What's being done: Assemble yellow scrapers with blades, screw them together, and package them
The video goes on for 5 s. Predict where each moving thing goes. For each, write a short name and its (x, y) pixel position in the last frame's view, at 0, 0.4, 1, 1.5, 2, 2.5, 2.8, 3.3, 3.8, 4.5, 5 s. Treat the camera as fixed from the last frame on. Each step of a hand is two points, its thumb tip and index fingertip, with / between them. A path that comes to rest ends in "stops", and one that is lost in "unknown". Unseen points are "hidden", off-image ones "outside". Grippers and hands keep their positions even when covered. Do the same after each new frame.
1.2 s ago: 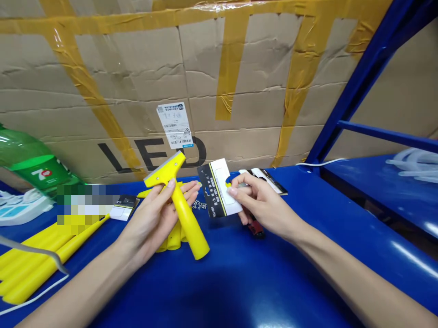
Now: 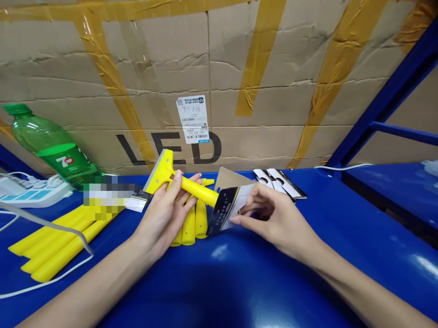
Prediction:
yellow scraper with blade: (190, 187) (201, 192) (219, 185) (248, 219) (226, 215) (194, 194) (168, 201) (96, 218) (79, 236) (94, 238) (100, 234)
black and white packaging card: (231, 204) (231, 201) (242, 190) (216, 195) (218, 169) (223, 160) (202, 166) (154, 169) (135, 191) (127, 194) (127, 192)
left hand: (184, 172)/(186, 174) (194, 179)/(195, 177) (191, 175)/(197, 173) (206, 185)/(207, 184) (171, 161)/(189, 161) (207, 192)/(199, 183) (185, 202)/(184, 199) (100, 199)/(110, 210) (94, 209)/(82, 216) (113, 227)/(103, 218) (120, 215)/(107, 206)
right hand: (230, 219)/(242, 211) (235, 214)/(231, 185) (240, 202)/(249, 173) (218, 208)/(225, 186) (210, 173)/(213, 162) (217, 160)/(226, 153) (195, 167)/(207, 160) (135, 166)/(142, 161) (120, 188)/(127, 183) (137, 213)/(127, 207) (137, 204)/(131, 202)

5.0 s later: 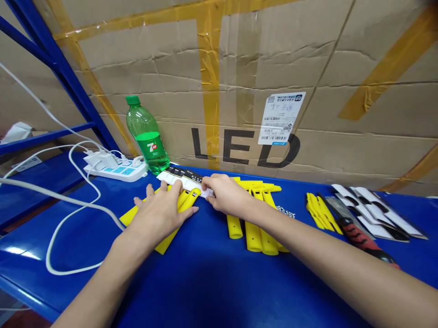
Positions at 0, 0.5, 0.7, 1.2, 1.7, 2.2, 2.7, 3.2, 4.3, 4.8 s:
yellow scraper handle: (233, 222) (233, 212) (234, 211) (242, 193) (317, 204) (309, 203) (310, 205) (312, 209) (303, 216) (304, 216)
metal scraper blade: hidden hidden hidden hidden (366, 218) (358, 209) (357, 212) (385, 206) (365, 226) (386, 231)
left hand: (198, 204)/(183, 192) (239, 207)/(234, 211) (246, 202)/(240, 201) (255, 186)/(250, 174) (331, 213)/(339, 199) (329, 212)/(329, 197) (331, 215)/(331, 201) (330, 217)/(332, 203) (291, 220)/(323, 213) (296, 221)/(324, 212)
right hand: (210, 197)/(204, 193) (268, 192)/(260, 191) (305, 194)/(291, 189) (328, 185)/(316, 184) (395, 217)/(380, 209) (370, 217)/(357, 208) (363, 213)/(353, 206) (392, 210)/(369, 195) (358, 231)/(357, 224) (370, 231)/(384, 228)

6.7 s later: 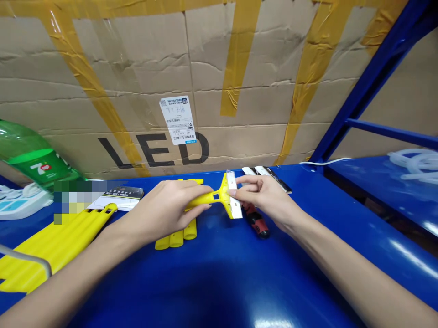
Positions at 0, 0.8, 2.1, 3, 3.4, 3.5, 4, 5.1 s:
yellow scraper handle: (203, 199) (199, 200) (188, 192) (189, 192) (190, 192) (189, 193) (191, 194) (197, 200)
metal scraper blade: (234, 195) (230, 198) (218, 188) (220, 188) (221, 187) (221, 187) (222, 189) (228, 211)
small yellow clamp plate: hidden hidden hidden hidden (231, 189) (233, 187) (251, 181) (229, 195)
left hand: (207, 205)/(213, 193) (202, 204)/(208, 195) (193, 197)/(196, 185) (194, 197)/(198, 185) (195, 197)/(198, 185) (195, 197)/(198, 184) (198, 198)/(200, 186) (201, 205)/(206, 194)
right hand: (222, 196)/(228, 188) (220, 197)/(224, 183) (233, 192)/(229, 184) (233, 192)/(228, 182) (234, 188)/(232, 185) (235, 187)/(233, 187) (247, 183)/(259, 180) (221, 192)/(234, 189)

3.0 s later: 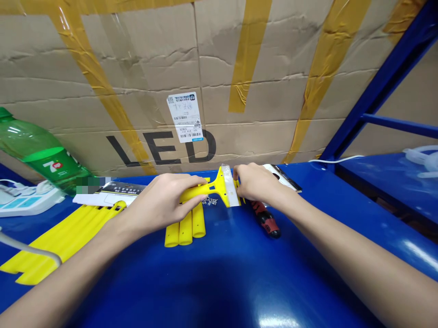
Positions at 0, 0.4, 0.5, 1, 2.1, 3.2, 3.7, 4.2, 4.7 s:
yellow scraper handle: (198, 190) (199, 191) (199, 191) (200, 193) (206, 198) stops
metal scraper blade: (230, 186) (230, 185) (231, 185) (232, 187) (239, 210) (249, 201) (246, 198) stops
small yellow clamp plate: hidden (239, 187) (241, 185) (262, 179) (240, 193) (241, 198) (238, 196) stops
left hand: (204, 196)/(207, 183) (205, 195)/(207, 183) (205, 195)/(207, 182) (208, 197)/(209, 184) (211, 203)/(215, 193) (202, 205)/(236, 209) (197, 202)/(230, 204) (197, 203)/(233, 202) (185, 209)/(230, 202)
right hand: (241, 190)/(236, 180) (242, 186)/(240, 184) (244, 186)/(241, 185) (258, 181)/(270, 178) (232, 191)/(244, 188) (230, 197)/(246, 193) (234, 200)/(249, 197) (233, 202)/(246, 195) (233, 202)/(245, 195)

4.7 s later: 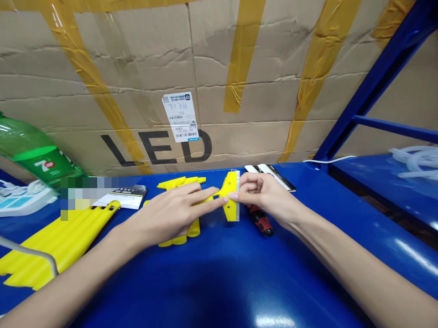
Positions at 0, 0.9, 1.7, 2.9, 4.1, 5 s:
yellow scraper handle: (204, 198) (169, 187) (174, 190) (169, 190) stops
metal scraper blade: (238, 198) (194, 187) (197, 192) (193, 192) (188, 191) (188, 191)
small yellow clamp plate: (230, 196) (188, 188) (191, 192) (187, 192) (182, 192) (182, 192)
left hand: (180, 208)/(224, 200) (171, 194)/(186, 195) (173, 198)/(190, 197) (167, 199)/(189, 196) stops
right hand: (226, 200)/(238, 194) (219, 197)/(212, 197) (221, 201)/(214, 203) (209, 191)/(207, 191) (202, 198)/(197, 198) (205, 199)/(199, 200)

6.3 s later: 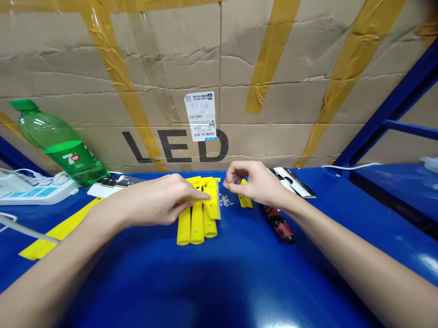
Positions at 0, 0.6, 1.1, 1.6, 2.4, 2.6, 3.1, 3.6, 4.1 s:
yellow scraper handle: (194, 197) (200, 202) (207, 201) (205, 198) (193, 191) (185, 188) (186, 191) stops
metal scraper blade: (219, 200) (228, 204) (235, 204) (234, 202) (219, 193) (210, 189) (211, 193) (219, 185) (218, 185)
small yellow clamp plate: (212, 199) (220, 202) (228, 202) (226, 200) (213, 192) (204, 189) (205, 192) (212, 190) (211, 188)
small silver screw: (224, 184) (221, 186) (229, 187) (228, 184) (213, 179) (204, 178) (206, 180) (212, 177) (210, 176)
small silver screw: hidden hidden hidden hidden hidden hidden (220, 202) (212, 197) (222, 199)
left hand: (192, 202)/(211, 206) (199, 205)/(221, 204) (206, 205)/(230, 205) (204, 203)/(229, 203) (193, 198)/(212, 201) (185, 195)/(204, 196) (188, 196)/(204, 198) (195, 197)/(216, 196) (193, 195)/(215, 188)
right hand: (229, 188)/(230, 188) (228, 188)/(225, 189) (226, 187)/(227, 166) (228, 185)/(226, 165) (233, 187)/(232, 184) (229, 201)/(226, 203) (225, 202)/(225, 202) (218, 196)/(228, 204) (228, 206)/(228, 209)

